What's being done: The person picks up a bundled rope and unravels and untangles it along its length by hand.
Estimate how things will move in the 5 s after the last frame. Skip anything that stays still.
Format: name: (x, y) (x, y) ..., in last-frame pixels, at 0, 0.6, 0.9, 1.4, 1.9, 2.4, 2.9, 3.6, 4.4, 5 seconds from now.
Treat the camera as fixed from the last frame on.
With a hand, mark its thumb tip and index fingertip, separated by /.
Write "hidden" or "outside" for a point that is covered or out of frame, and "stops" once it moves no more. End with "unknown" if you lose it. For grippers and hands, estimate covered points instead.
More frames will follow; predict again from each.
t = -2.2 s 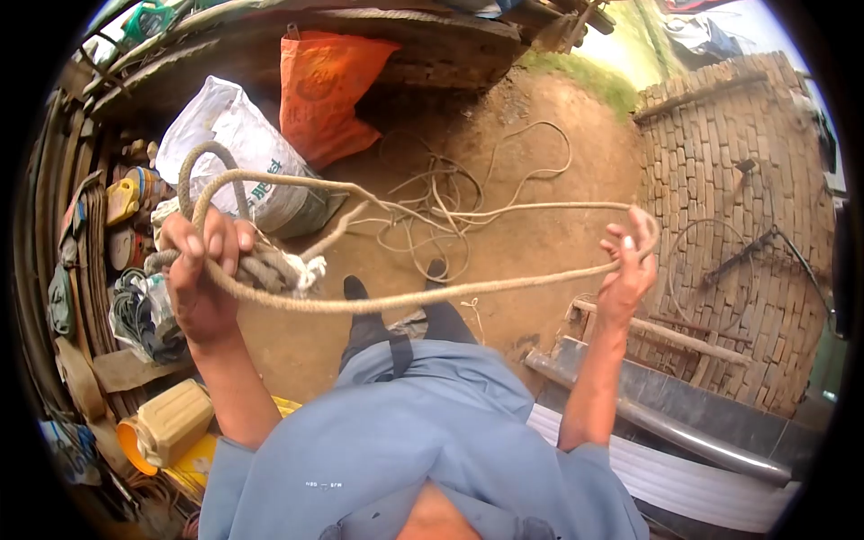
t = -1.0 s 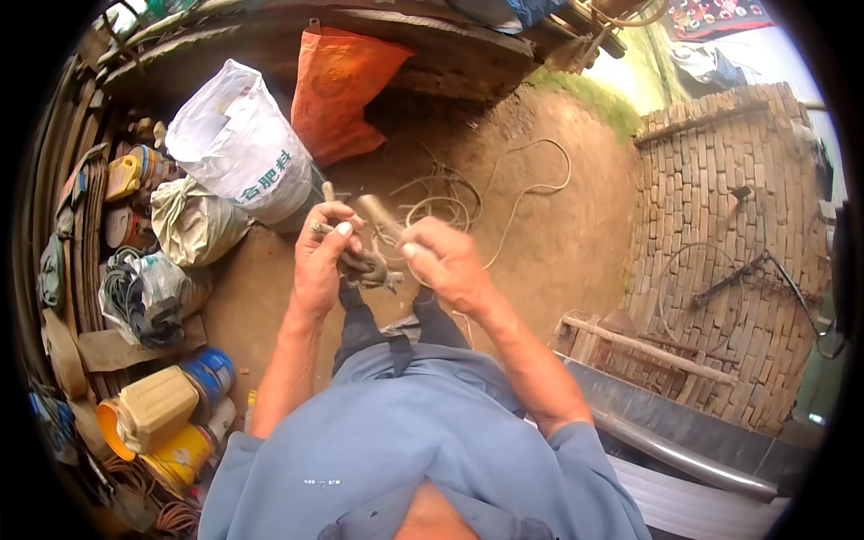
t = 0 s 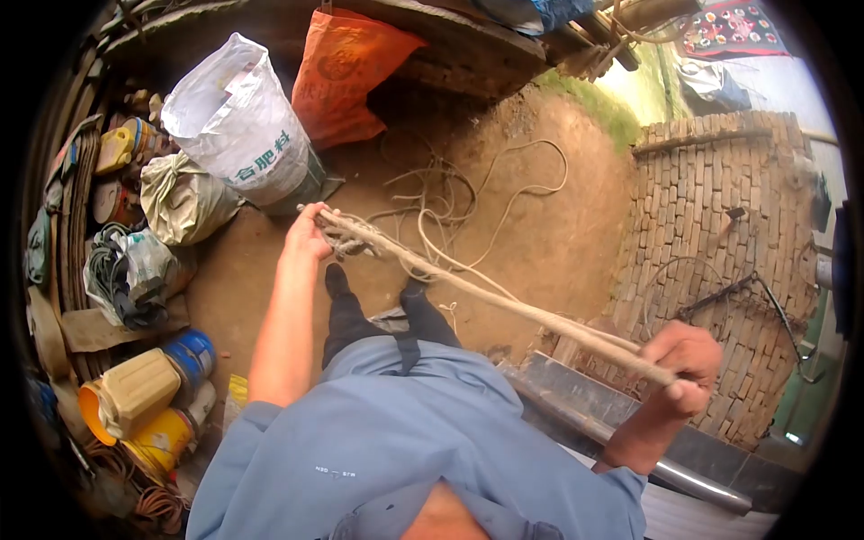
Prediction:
long beige rope: (425, 266) (420, 256) (401, 247) (403, 235) (427, 290) (402, 261) (369, 232) (382, 226) (436, 198) (406, 205)
left hand: (324, 202)/(326, 206) (408, 235)/(413, 227) (385, 230)/(400, 230) (338, 209)/(361, 203) (369, 217)/(389, 224) (302, 221)/(309, 200) (235, 214)/(242, 196) (189, 207)/(204, 193) unknown
right hand: (672, 393)/(651, 378) (451, 268)/(453, 244) (415, 267)/(409, 251) (473, 302)/(453, 277) (545, 386)/(523, 351) (605, 355)/(587, 337) (594, 299)/(585, 295) (576, 277)/(573, 279) (439, 223)/(449, 205) (422, 211)/(423, 205)

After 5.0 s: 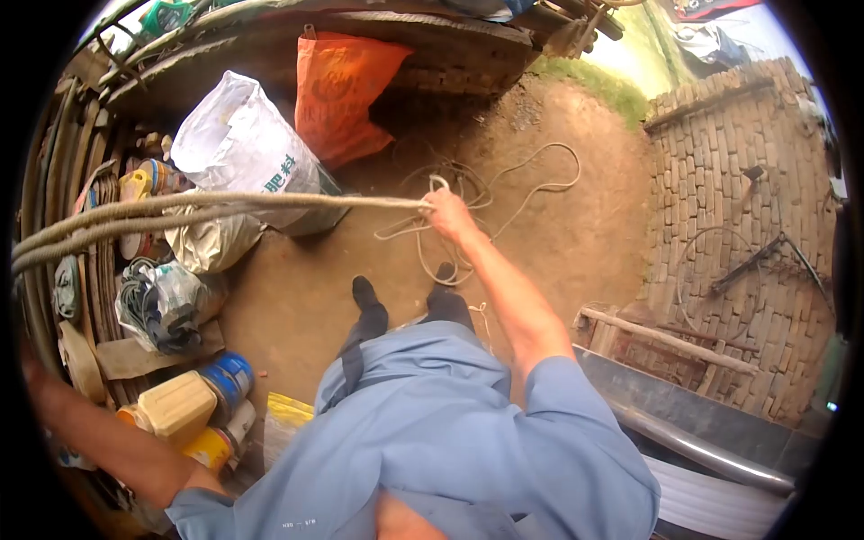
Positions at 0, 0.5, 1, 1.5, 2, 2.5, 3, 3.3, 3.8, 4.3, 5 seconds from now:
long beige rope: (378, 202) (381, 182) (386, 185) (398, 190) (404, 203) (382, 228) (408, 206) (406, 218) (388, 211) (387, 204) (349, 176)
right hand: (423, 211)/(423, 206) (458, 187)/(462, 187) (485, 179)/(489, 175) (486, 189)/(483, 186) (455, 198)/(456, 194) (388, 235)/(391, 221) (462, 222)/(473, 217) (454, 220)/(456, 215) (414, 211)/(423, 206) (460, 193)/(467, 195) (424, 211)/(434, 206)

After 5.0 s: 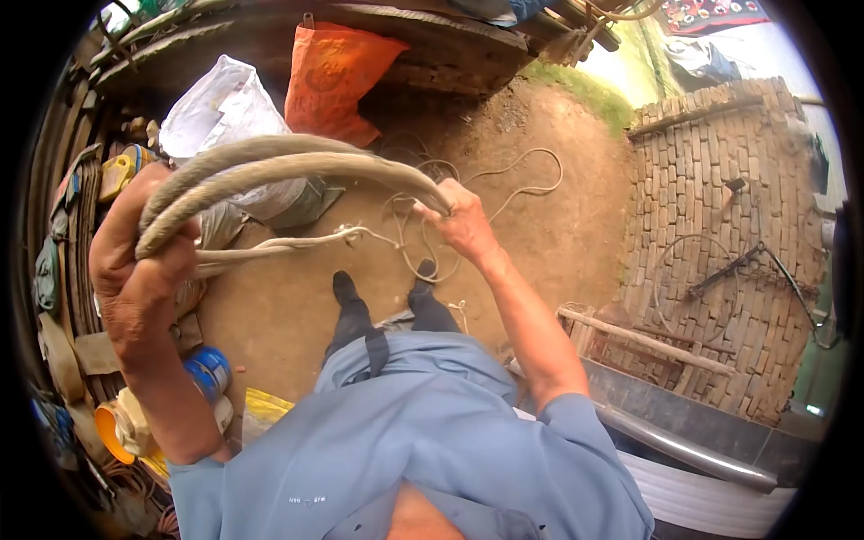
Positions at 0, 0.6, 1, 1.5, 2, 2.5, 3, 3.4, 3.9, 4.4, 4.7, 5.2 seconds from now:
long beige rope: (365, 167) (386, 154) (348, 171) (355, 104) (348, 146) (380, 134) (362, 137) (364, 52) outside (362, 145) (394, 59) (428, 90)
left hand: (190, 235)/(193, 207) (339, 244)/(335, 226) (192, 239)/(192, 209) (300, 212)/(307, 203) (80, 185)/(101, 159) (320, 216)/(324, 196) (108, 169)/(132, 109) (99, 142)/(118, 120) (231, 114)/(249, 103) (61, 139)/(80, 100) (63, 140)/(76, 115) (69, 159)/(75, 143)
right hand: (424, 207)/(434, 203) (421, 110)/(459, 123) (414, 183)/(434, 186) (391, 77)/(445, 77) (441, 188)/(454, 194) (456, 107)/(482, 108) (424, 191)/(444, 188) (558, 140)/(553, 144) (667, 20)/(654, 13) (462, 196)/(476, 196) (604, 140)/(608, 153) (669, 151)/(662, 160)

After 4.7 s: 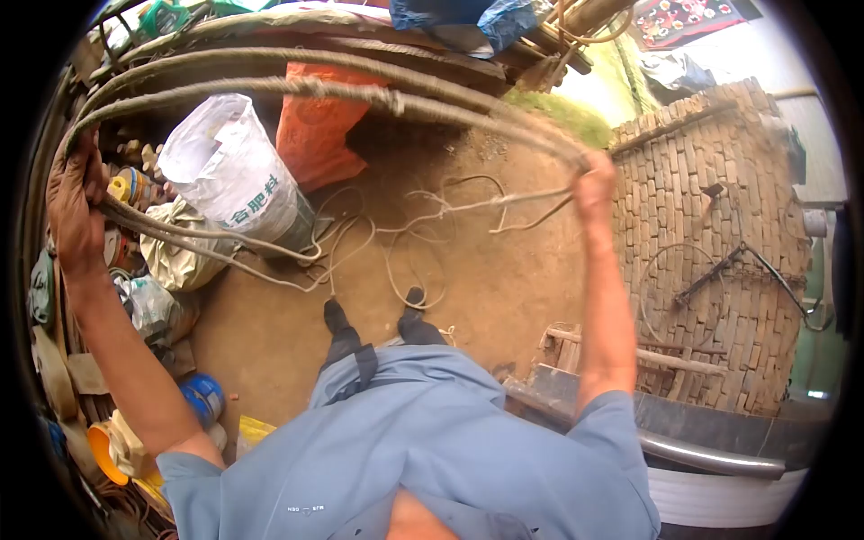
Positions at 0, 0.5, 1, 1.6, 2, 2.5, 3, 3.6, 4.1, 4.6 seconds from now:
long beige rope: (385, 99) (413, 125) (431, 127) (505, 259) (457, 168) (467, 87) (473, 165) (469, 249) (468, 114) (550, 121)
left hand: (81, 148)/(94, 126) (78, 170)/(84, 155) (89, 156)/(96, 145) (181, 74)/(191, 70) (248, 176)/(248, 162) (451, 124)/(454, 106) (257, 20)/outside (179, 89)/(183, 71) (254, 177)/(255, 156) (551, 153)/(550, 119)
right hand: (574, 160)/(578, 172) (637, 164)/(630, 174) (646, 192)/(643, 198) unknown

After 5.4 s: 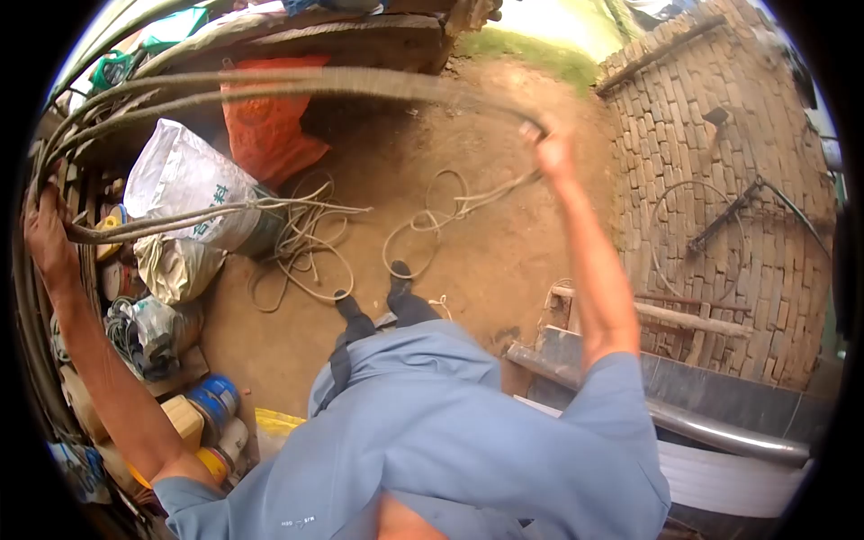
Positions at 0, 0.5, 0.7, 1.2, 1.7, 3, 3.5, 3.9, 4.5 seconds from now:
long beige rope: (337, 84) (289, 38) (211, 60) (277, 87) (360, 86) (233, 147) (296, 155) (342, 158) (290, 177)
left hand: (51, 184)/(55, 164) (53, 221)/(56, 207) (83, 220)/(88, 206) (130, 225)/(136, 215) (160, 224)/(167, 217) (104, 226)/(112, 216) (82, 221)/(89, 204) (93, 218)/(97, 199) (105, 213)/(113, 199)
right hand: (525, 131)/(528, 126) (681, 44)/(677, 48) unknown

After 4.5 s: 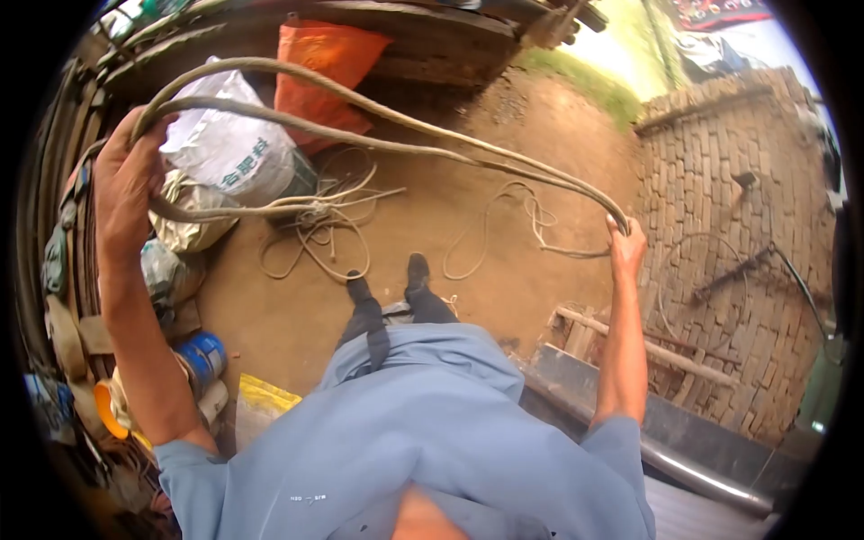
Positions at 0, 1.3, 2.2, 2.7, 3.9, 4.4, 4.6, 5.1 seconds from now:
long beige rope: (391, 146) (352, 148) (390, 123) (413, 108) (375, 102) (424, 198) (386, 187) (367, 104)
left hand: (159, 125)/(173, 113) (360, 159)/(361, 176) (345, 203)/(360, 185) (315, 168)/(335, 137) (326, 202)/(335, 158) (346, 191)/(350, 182) (361, 188)/(362, 177) (325, 195)/(319, 191)
right hand: (610, 217)/(614, 222) (373, 161)/(376, 133) (557, 99)/(560, 83) (649, 118)/(643, 102) (454, 180)/(428, 168) (494, 172)/(487, 122) (402, 205)/(408, 173) (678, 78)/(610, 66)

